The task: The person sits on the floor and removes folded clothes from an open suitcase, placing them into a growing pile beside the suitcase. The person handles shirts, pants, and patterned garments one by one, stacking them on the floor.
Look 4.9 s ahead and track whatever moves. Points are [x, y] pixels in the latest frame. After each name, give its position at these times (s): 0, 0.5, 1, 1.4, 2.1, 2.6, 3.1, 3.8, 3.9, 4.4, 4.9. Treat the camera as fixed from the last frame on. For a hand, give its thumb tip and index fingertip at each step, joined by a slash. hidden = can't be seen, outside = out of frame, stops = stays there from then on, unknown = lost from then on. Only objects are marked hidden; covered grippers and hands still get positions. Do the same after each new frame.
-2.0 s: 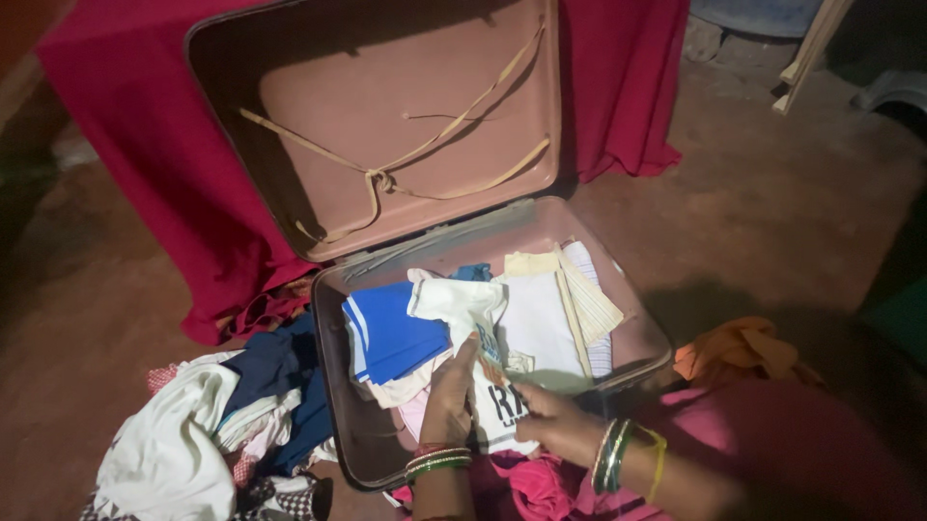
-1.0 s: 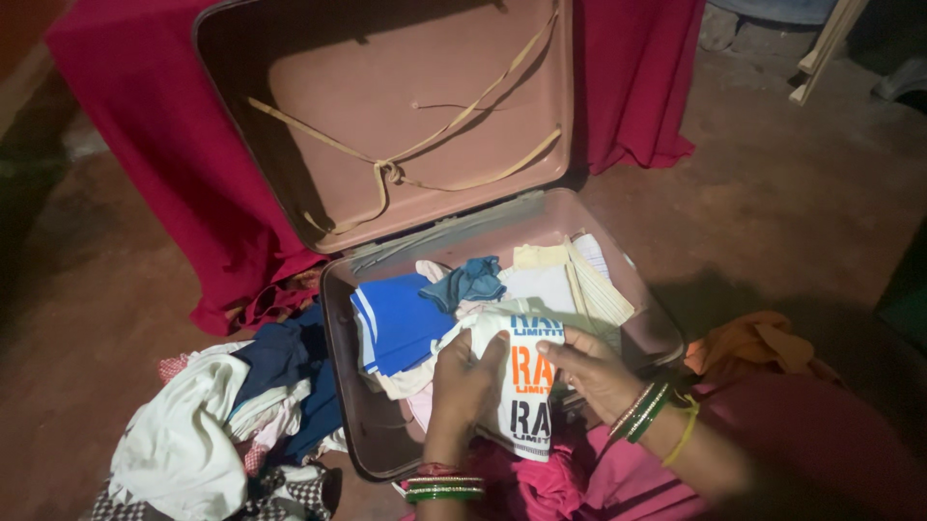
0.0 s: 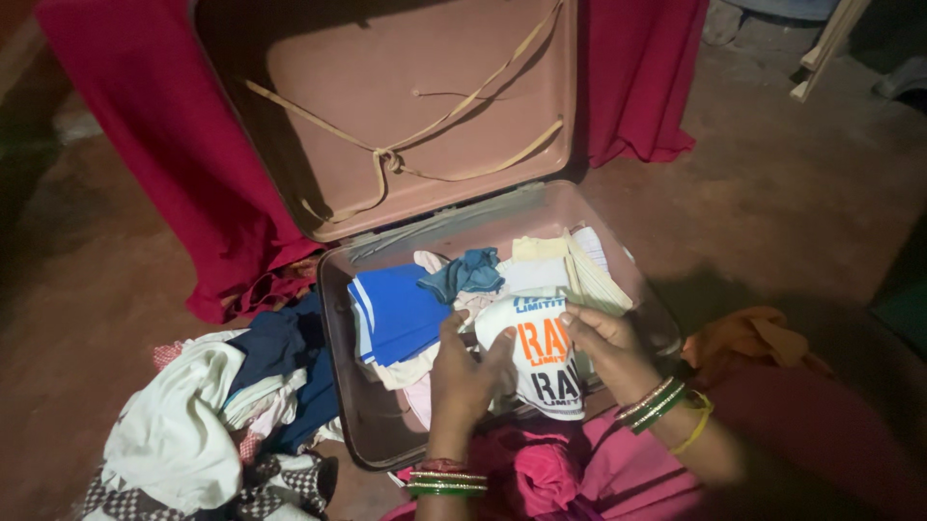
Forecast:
white RAW printed T-shirt: [535, 349] [530, 350] [523, 355] [536, 363] [540, 365] [541, 363] [539, 360] [531, 360] [530, 360] [522, 354] [511, 372]
left hand: [510, 333]/[474, 321] [493, 320]/[491, 332] [479, 316]/[481, 325] [497, 317]/[497, 327] [489, 326]/[489, 330] [489, 331]/[477, 312] [515, 345]/[504, 318] [510, 366]/[498, 329] [514, 368]/[493, 322] [509, 358]/[484, 343] [499, 340]/[483, 334]
right hand: [567, 321]/[549, 312] [562, 325]/[545, 315] [551, 329]/[533, 322] [550, 318]/[529, 333] [544, 332]/[529, 322] [541, 337]/[526, 309] [529, 346]/[522, 311] [531, 336]/[525, 312] [533, 333]/[530, 308] [526, 358]/[516, 333] [524, 345]/[515, 330]

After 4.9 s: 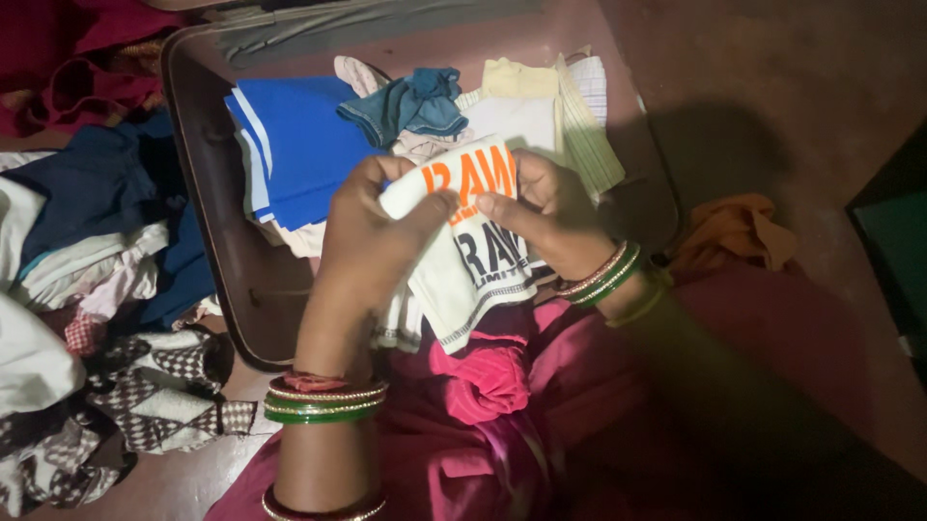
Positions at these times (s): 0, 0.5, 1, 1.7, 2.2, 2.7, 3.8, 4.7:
white RAW printed T-shirt: [461, 234] [455, 223] [402, 212] [117, 236] outside outside outside outside
left hand: [450, 191]/[427, 178] [449, 218]/[401, 172] [362, 226]/[322, 166] [58, 300]/outside outside outside [9, 279]/outside [349, 175]/[252, 141]
right hand: [482, 200]/[472, 178] [488, 194]/[482, 134] [447, 248]/[428, 127] [188, 275]/[163, 110] [32, 279]/outside [42, 279]/outside [59, 234]/[44, 163] [379, 140]/[377, 126]

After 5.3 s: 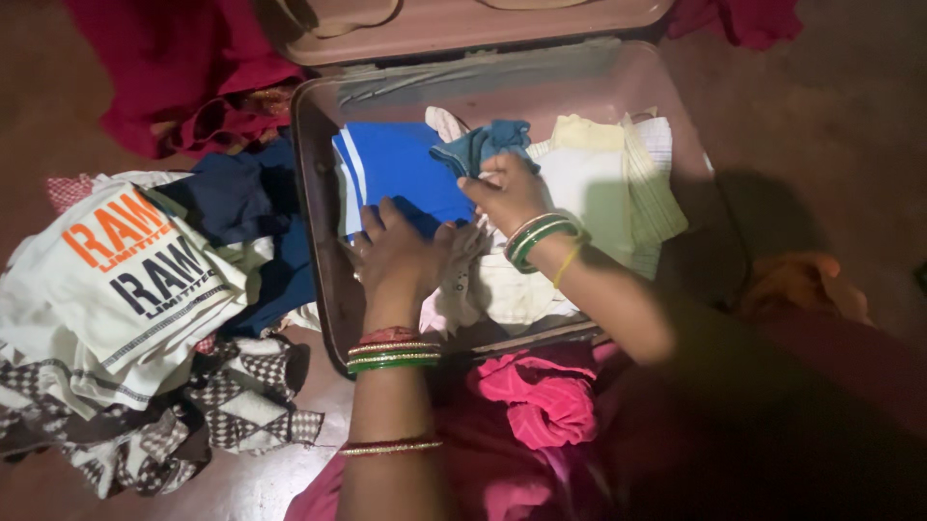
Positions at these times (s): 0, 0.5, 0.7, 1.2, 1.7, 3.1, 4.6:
small teal garment: [487, 148] [488, 142] [483, 143] [457, 173] [444, 169] [449, 179] [461, 218]
left hand: [453, 229]/[377, 198] [456, 239]/[390, 200] [439, 223]/[382, 190] [412, 203]/[371, 190] [435, 211]/[406, 157] [424, 170]/[421, 134] [440, 185]/[434, 165]
right hand: [460, 182]/[480, 169] [471, 162]/[479, 159] [466, 172]/[473, 160] [454, 278]/[451, 256] [465, 174]/[460, 149] [442, 174]/[447, 167] [493, 185]/[479, 184]

